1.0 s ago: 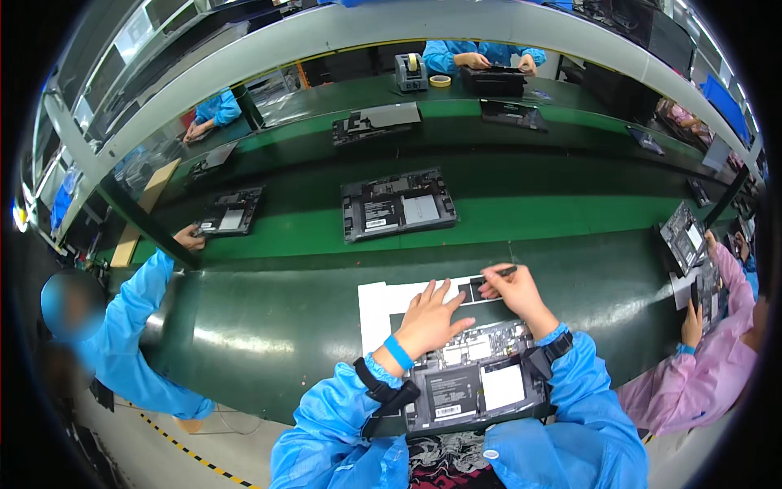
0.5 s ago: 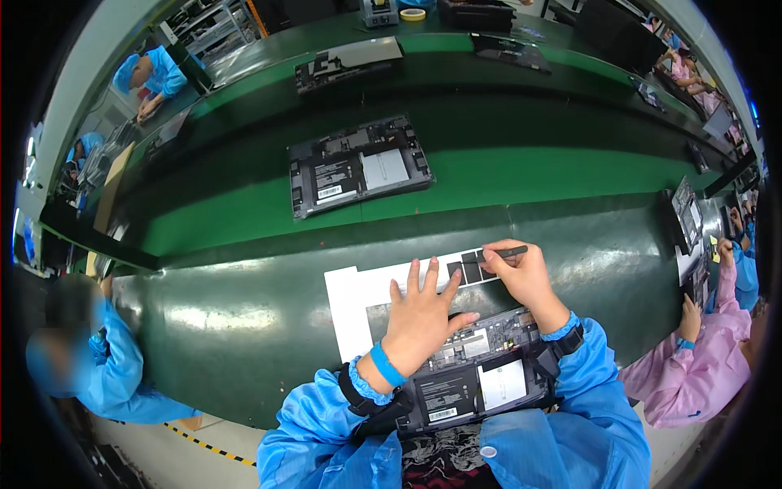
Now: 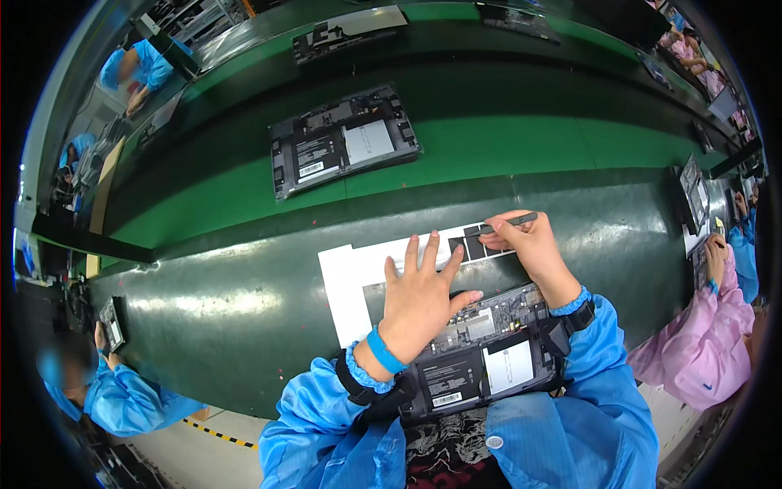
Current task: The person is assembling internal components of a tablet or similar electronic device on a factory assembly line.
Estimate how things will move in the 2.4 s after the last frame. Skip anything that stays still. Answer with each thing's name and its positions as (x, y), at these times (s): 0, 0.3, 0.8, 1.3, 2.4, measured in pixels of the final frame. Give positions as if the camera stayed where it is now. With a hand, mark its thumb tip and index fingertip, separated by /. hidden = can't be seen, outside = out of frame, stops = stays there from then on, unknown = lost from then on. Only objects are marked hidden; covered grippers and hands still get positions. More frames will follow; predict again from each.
black tweezers: (510, 222) (515, 222) (534, 292) (527, 296) (516, 304)
small black adhesive strip: (472, 231) (473, 231) (476, 303) (470, 309) (466, 307)
left hand: (477, 297)/(456, 250) (476, 297)/(458, 251) (460, 320)/(452, 310) (458, 315)/(452, 314) (459, 313)/(446, 319)
right hand: (494, 220)/(487, 222) (505, 218)/(498, 219) (522, 291)/(513, 286) (515, 295)/(507, 292) (503, 305)/(498, 299)

